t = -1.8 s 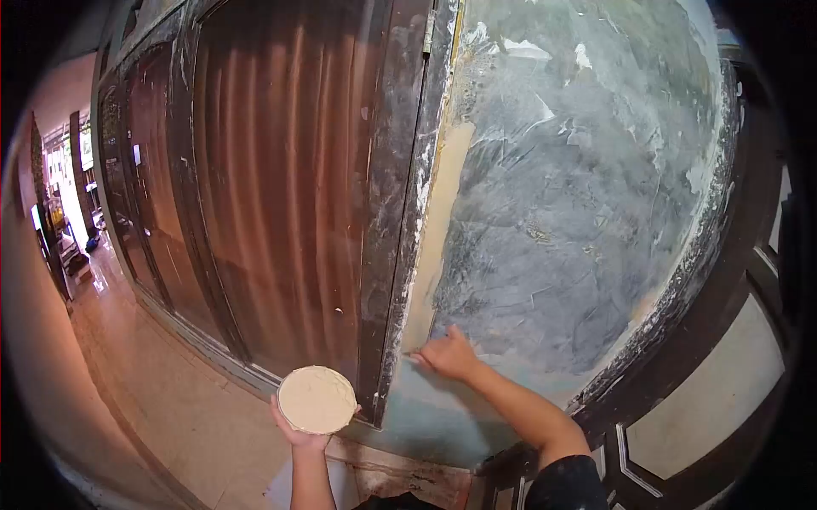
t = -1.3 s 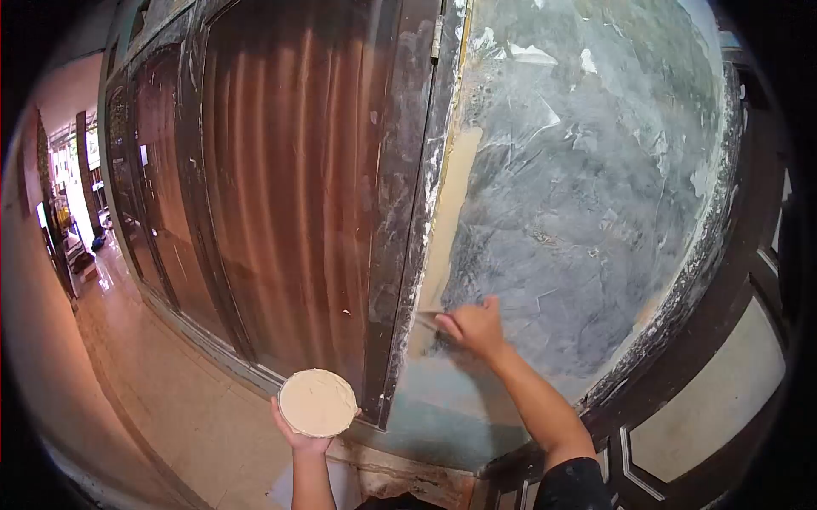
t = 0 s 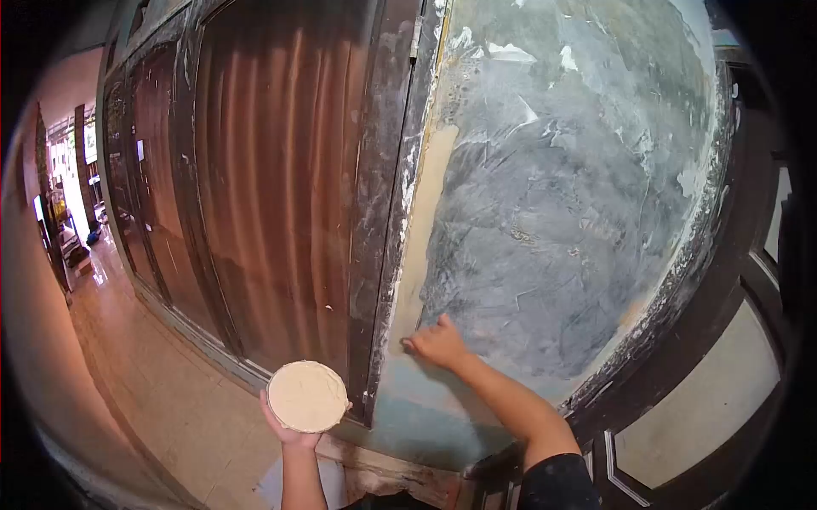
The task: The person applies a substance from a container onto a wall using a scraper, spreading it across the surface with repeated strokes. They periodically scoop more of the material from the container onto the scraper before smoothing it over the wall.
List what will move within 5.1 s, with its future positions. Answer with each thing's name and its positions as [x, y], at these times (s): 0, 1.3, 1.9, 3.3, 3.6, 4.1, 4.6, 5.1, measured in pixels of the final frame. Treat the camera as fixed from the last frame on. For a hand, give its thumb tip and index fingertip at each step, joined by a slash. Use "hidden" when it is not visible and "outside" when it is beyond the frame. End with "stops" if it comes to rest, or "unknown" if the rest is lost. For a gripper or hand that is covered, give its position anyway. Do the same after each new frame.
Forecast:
round tub of beige putty: [308, 397] hidden [421, 360] [356, 355] [340, 345] [330, 343] [317, 339] [311, 332]
red plastic scraper: [408, 343] [512, 330] [492, 323] [449, 252] [468, 211] [451, 232] [440, 262] [457, 220]
right hand: [406, 343]/[422, 342] [525, 367]/[516, 351] [503, 356]/[496, 339] [443, 252]/[462, 237] [458, 207]/[481, 197] [446, 225]/[467, 214] [434, 256]/[455, 242] [449, 220]/[472, 207]

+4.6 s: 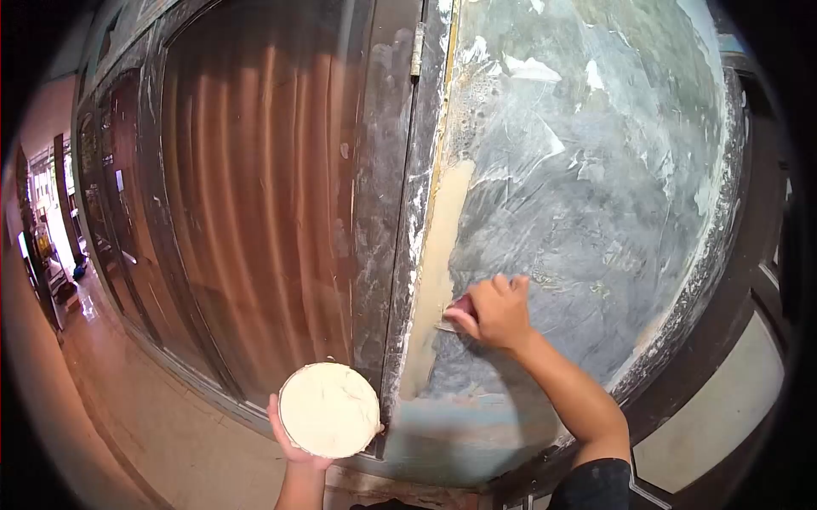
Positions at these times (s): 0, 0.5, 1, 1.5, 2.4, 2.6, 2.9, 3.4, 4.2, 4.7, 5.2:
round tub of beige putty: [329, 411] [322, 406] [315, 403] [304, 405] [383, 420] [414, 431] [442, 446] [461, 458] [429, 465] [370, 454] [351, 435]
red plastic scraper: [457, 315] [475, 269] [509, 238] [455, 312] [457, 378] [482, 388] [521, 381] [538, 413] [501, 391] [461, 331] [461, 336]
left hand: [271, 396]/[317, 374] [265, 390]/[314, 367] [256, 390]/[301, 366] [247, 390]/[300, 365] [324, 395]/[381, 379] [354, 407]/[416, 389] [381, 429]/[445, 404] [403, 442]/[465, 414] [374, 451]/[430, 427] [312, 444]/[361, 417] [293, 421]/[342, 397]
right hand: [450, 309]/[472, 291] [466, 270]/[492, 254] [501, 227]/[528, 223] [448, 309]/[471, 290] [435, 351]/[448, 347] [466, 370]/[480, 366] [528, 386]/[530, 367] [544, 455]/[533, 449] [516, 394]/[516, 386] [460, 329]/[475, 318] [457, 333]/[475, 324]

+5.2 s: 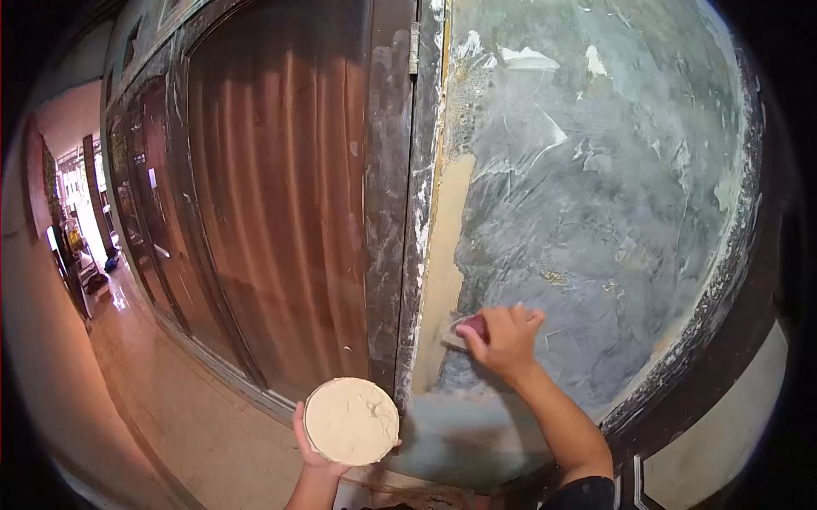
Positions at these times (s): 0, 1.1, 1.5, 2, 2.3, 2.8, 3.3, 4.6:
round tub of beige putty: [351, 421] [343, 418] [338, 423] [327, 426] [324, 433] [333, 446] [395, 455] [407, 414]
red plastic scraper: [466, 330] [475, 282] [461, 300] [490, 273] [453, 342] [452, 335] [458, 425] [494, 423]
left hand: [297, 402]/[346, 384] [290, 399]/[340, 380] [288, 404]/[335, 384] [273, 413]/[315, 391] [269, 420]/[312, 399] [277, 432]/[320, 410] [340, 439]/[394, 418] [351, 396]/[402, 380]
right hand: [462, 327]/[480, 319] [471, 279]/[491, 266] [460, 297]/[477, 283] [489, 266]/[509, 252] [455, 336]/[466, 326] [449, 335]/[458, 322] [453, 402]/[449, 398] [508, 444]/[493, 439]

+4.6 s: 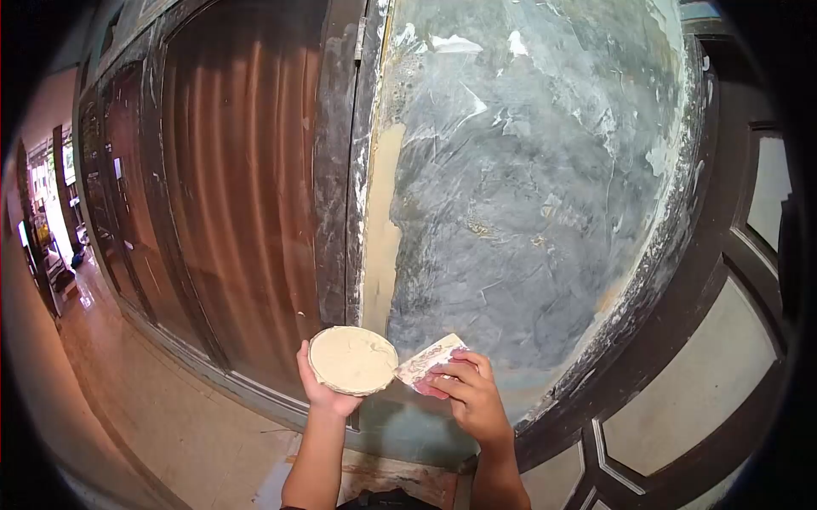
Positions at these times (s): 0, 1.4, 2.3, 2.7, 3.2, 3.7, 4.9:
round tub of beige putty: [352, 361] [298, 387] [304, 384] [306, 386] [316, 383] [324, 387] [299, 394]
red plastic scraper: [433, 365] [396, 339] [404, 320] [403, 316] [378, 378] [373, 384] [393, 346]
left hand: [300, 342]/[346, 328] [250, 381]/[287, 357] [258, 376]/[291, 354] [257, 378]/[299, 355] [268, 372]/[305, 352] [276, 374]/[314, 356] [250, 388]/[284, 365]
right hand: [449, 387]/[432, 380] [407, 335]/[409, 330] [412, 324]/[412, 319] [410, 324]/[409, 321] [397, 391]/[381, 386] [390, 397]/[377, 389] [401, 352]/[400, 348]

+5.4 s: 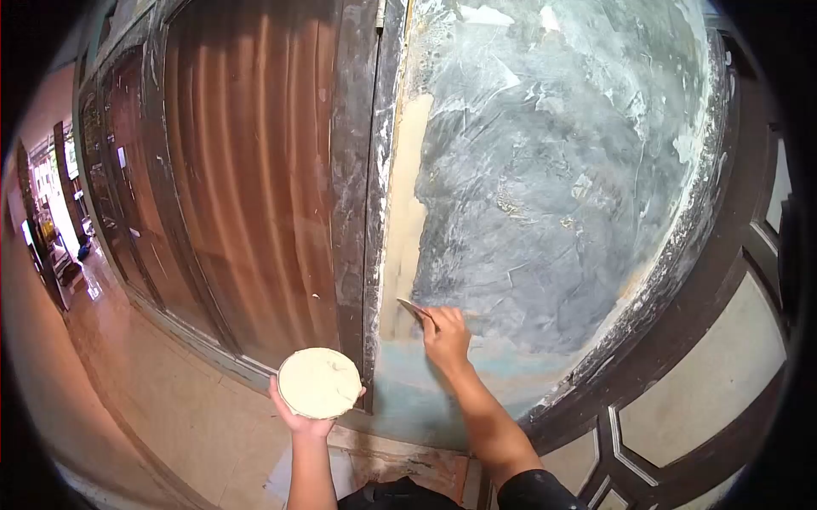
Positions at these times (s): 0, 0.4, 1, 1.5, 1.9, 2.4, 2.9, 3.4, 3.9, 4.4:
red plastic scraper: [414, 309] [411, 305] [411, 304] [412, 301] [424, 282] [418, 285] [417, 303] [411, 324] [411, 326] [401, 337]
right hand: [425, 316]/[423, 311] [421, 317]/[419, 311] [424, 313]/[421, 308] [429, 309]/[425, 306] [436, 292]/[435, 289] [430, 292]/[431, 285] [427, 307]/[427, 306] [420, 327]/[416, 324] [417, 327]/[417, 325] [408, 341]/[407, 335]

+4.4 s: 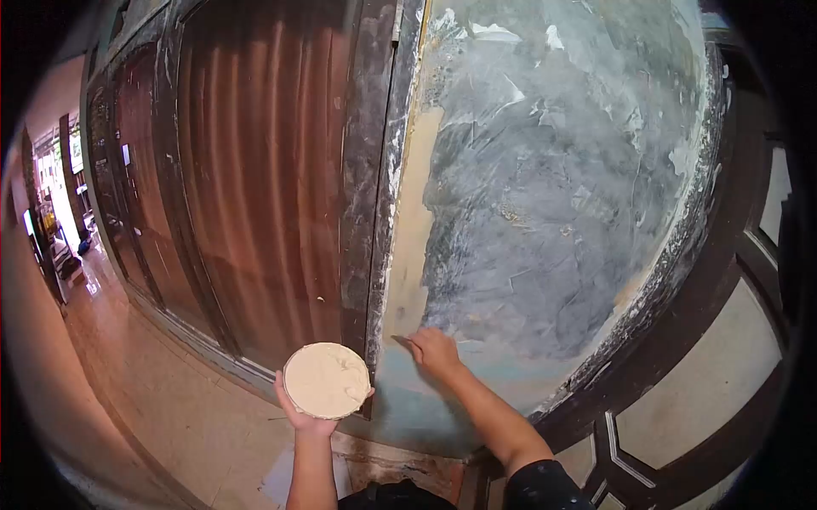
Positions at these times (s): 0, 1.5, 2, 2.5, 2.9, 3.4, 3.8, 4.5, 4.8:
round tub of beige putty: [325, 381] [327, 384] [369, 379] [410, 384] [428, 388] [431, 391] [434, 397] [428, 417] [375, 413]
red plastic scraper: [403, 340] [417, 346] [471, 301] [483, 372] [498, 376] [497, 377] [494, 373] [462, 362] [437, 320]
left hand: [273, 373]/[316, 346] [274, 379]/[315, 351] [314, 370]/[359, 344] [359, 369]/[410, 347] [378, 370]/[426, 352] [381, 372]/[429, 355] [387, 378]/[434, 362] [381, 400]/[422, 383] [324, 401]/[367, 381]
right hand: [410, 345]/[410, 339] [429, 349]/[428, 345] [499, 312]/[496, 302] [505, 386]/[493, 376] [517, 391]/[508, 381] [509, 392]/[500, 386] [507, 389]/[498, 381] [480, 374]/[474, 364] [454, 328]/[452, 322]

